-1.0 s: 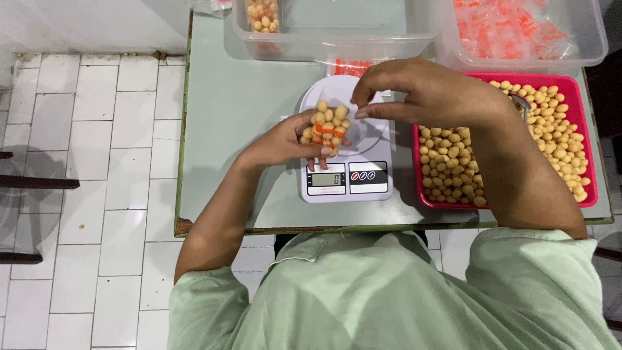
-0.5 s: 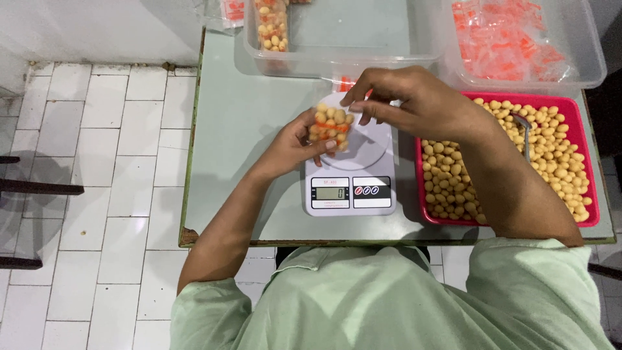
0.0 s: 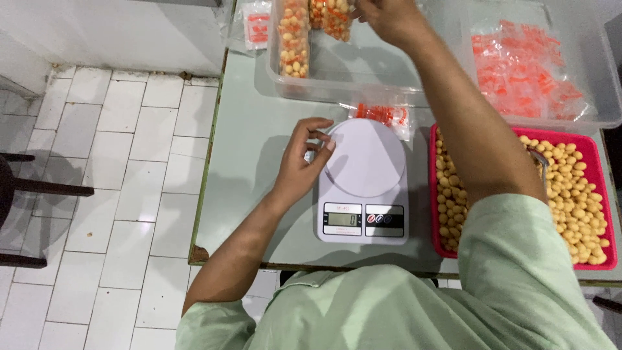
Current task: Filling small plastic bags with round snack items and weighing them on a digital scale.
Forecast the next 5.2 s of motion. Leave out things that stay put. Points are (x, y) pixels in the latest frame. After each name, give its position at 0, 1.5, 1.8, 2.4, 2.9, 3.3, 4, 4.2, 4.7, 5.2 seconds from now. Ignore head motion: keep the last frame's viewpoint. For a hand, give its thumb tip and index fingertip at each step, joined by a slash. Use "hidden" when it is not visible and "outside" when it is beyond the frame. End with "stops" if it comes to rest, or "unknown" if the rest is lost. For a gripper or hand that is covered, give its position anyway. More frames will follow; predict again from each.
empty clear bag with orange print: hidden hidden hidden (510, 47) (548, 92) (489, 166) (527, 174) (520, 179) (513, 178) (482, 190)
left hand: (333, 143)/(330, 125) (336, 148)/(338, 137) (345, 161)/(348, 150) (350, 162)/(354, 153) (369, 166)/(373, 153) (448, 165)/(451, 173) (477, 180)/(492, 150) (489, 180)/(503, 162) (509, 185)/(502, 183) (484, 205)/(486, 132)

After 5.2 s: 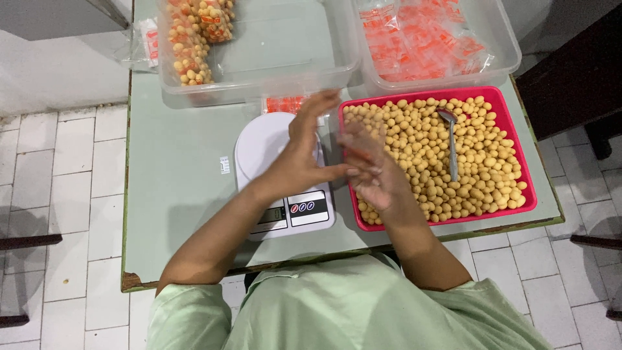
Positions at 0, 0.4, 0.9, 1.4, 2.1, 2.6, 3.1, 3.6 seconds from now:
empty clear bag with orange print: (362, 156) (335, 151) (340, 171) (340, 182) (340, 187) (352, 184) (347, 164) (344, 156)
left hand: (357, 170)/(340, 99) (342, 147)/(336, 145) (343, 175)/(332, 168) (350, 186)/(339, 181) (348, 201)/(351, 178) (331, 183)/(360, 153) (345, 181)/(354, 148) (347, 171)/(356, 142)
right hand: (358, 135)/(357, 136) (371, 133)/(371, 125) (364, 165)/(368, 145) (358, 178)/(362, 175) (355, 182)/(339, 184) (370, 171)/(346, 166) (469, 164)/(452, 151) (469, 168)/(451, 167)

